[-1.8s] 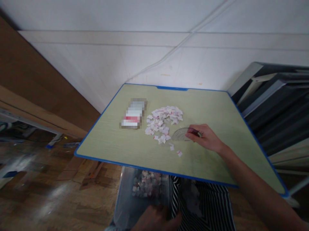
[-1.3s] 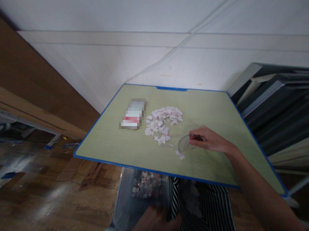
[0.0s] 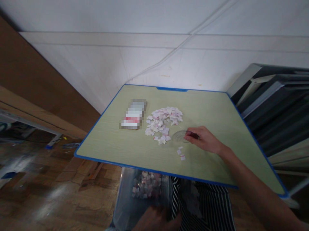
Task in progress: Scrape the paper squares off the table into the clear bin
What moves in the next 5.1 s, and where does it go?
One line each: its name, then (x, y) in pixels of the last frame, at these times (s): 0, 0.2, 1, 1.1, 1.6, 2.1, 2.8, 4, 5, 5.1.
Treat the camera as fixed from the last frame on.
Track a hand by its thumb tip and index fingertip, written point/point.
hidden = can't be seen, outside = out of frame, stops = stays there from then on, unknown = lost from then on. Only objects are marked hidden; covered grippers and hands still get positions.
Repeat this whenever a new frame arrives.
clear plastic protractor: (182, 137) (175, 143) (176, 140) (177, 140) (177, 140) (176, 141) (176, 142) (176, 141) (171, 141) (171, 141)
right hand: (184, 136)/(190, 141) (177, 143)/(182, 146) (177, 140)/(183, 145) (178, 140)/(184, 144) (177, 140)/(183, 144) (177, 140)/(182, 145) (178, 142)/(183, 147) (177, 141)/(182, 146) (172, 141)/(175, 145) (173, 141)/(177, 145)

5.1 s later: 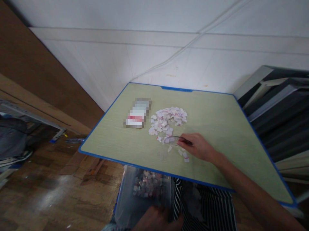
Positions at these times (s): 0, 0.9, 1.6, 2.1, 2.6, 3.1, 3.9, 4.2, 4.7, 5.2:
clear plastic protractor: (175, 142) (190, 143) (188, 138) (185, 137) (187, 136) (183, 142) (178, 142) (173, 145) (169, 157) (166, 157)
right hand: (177, 142)/(181, 146) (191, 142)/(200, 149) (190, 139)/(197, 145) (188, 138)/(194, 143) (189, 136)/(195, 142) (186, 142)/(191, 147) (180, 143)/(185, 148) (177, 146)/(184, 152) (174, 158)/(185, 166) (172, 158)/(179, 168)

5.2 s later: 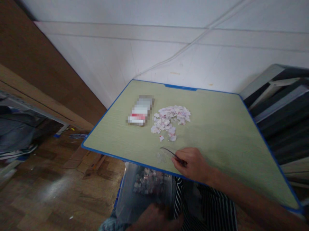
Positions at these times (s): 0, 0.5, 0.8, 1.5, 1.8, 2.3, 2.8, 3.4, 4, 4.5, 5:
clear plastic protractor: (168, 155) (161, 166) (161, 168) (179, 148) (186, 151) (195, 150) (200, 171) (192, 157) (189, 124) (189, 134) (190, 142)
small clump of paper squares: (186, 156) (186, 156) (186, 156) (186, 156) (187, 157) (200, 174) (198, 190) hidden hidden hidden hidden
right hand: (174, 157)/(181, 167) (167, 166)/(172, 172) (166, 168)/(172, 172) (185, 148)/(180, 149) (189, 149)/(186, 153) (199, 151)/(204, 154) (206, 174)/(215, 174) (196, 160)/(203, 162) (190, 125)/(193, 129) (191, 135)/(194, 139) (193, 142)/(199, 146)

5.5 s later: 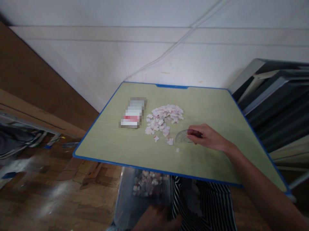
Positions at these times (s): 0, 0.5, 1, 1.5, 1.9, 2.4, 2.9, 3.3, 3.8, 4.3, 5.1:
clear plastic protractor: (185, 137) (185, 142) (182, 138) (182, 137) (180, 138) (181, 142) (180, 140) (179, 139) (180, 138) (181, 141) (179, 141)
white paper square: (170, 141) (170, 151) (170, 152) (166, 146) (168, 145) (168, 148) (168, 148) (168, 148) (168, 148) (168, 148) (169, 145)
right hand: (186, 137)/(192, 140) (186, 140)/(192, 143) (184, 139)/(190, 142) (183, 138)/(188, 141) (182, 139)/(188, 142) (183, 142)/(189, 145) (181, 141)/(187, 145) (181, 140)/(187, 144) (182, 139)/(186, 143) (184, 141)/(188, 146) (182, 142)/(185, 146)

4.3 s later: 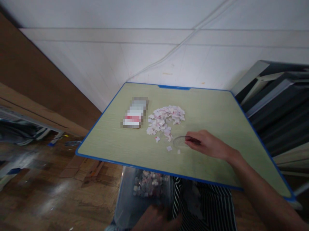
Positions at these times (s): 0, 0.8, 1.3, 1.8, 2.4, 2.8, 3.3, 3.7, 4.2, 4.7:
clear plastic protractor: (182, 142) (180, 142) (184, 146) (186, 142) (193, 152) (199, 163) (201, 160) (202, 165) (205, 168) (195, 138)
white paper square: (169, 148) (170, 146) (174, 148) (177, 147) (191, 166) (198, 171) (197, 174) (199, 181) hidden hidden
left hand: (172, 220)/(179, 213) (171, 221)/(179, 215) (170, 222)/(179, 214) (169, 222)/(179, 214) (168, 223)/(180, 215) stops
right hand: (185, 142)/(189, 147) (183, 143)/(186, 147) (187, 144)/(191, 149) (189, 142)/(193, 147) (195, 151)/(203, 154) (200, 160)/(208, 161) (202, 159)/(210, 160) (203, 164)/(211, 163) (205, 167)/(214, 166) (197, 140)/(202, 144)

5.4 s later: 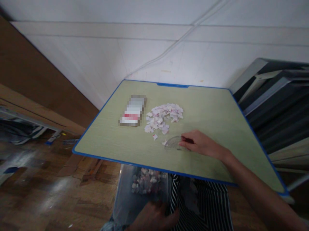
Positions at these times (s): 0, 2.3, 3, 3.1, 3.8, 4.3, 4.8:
clear plastic protractor: (175, 142) (161, 166) (166, 178) (165, 178) (163, 180) (162, 182) (163, 182)
star-shaped pinkish paper piece: (165, 143) (152, 151) stops
right hand: (179, 143)/(188, 148) (163, 169)/(175, 170) (176, 179)/(176, 182) (174, 179)/(175, 181) (173, 182)/(172, 184) (172, 183)/(171, 185) (172, 185)/(173, 187)

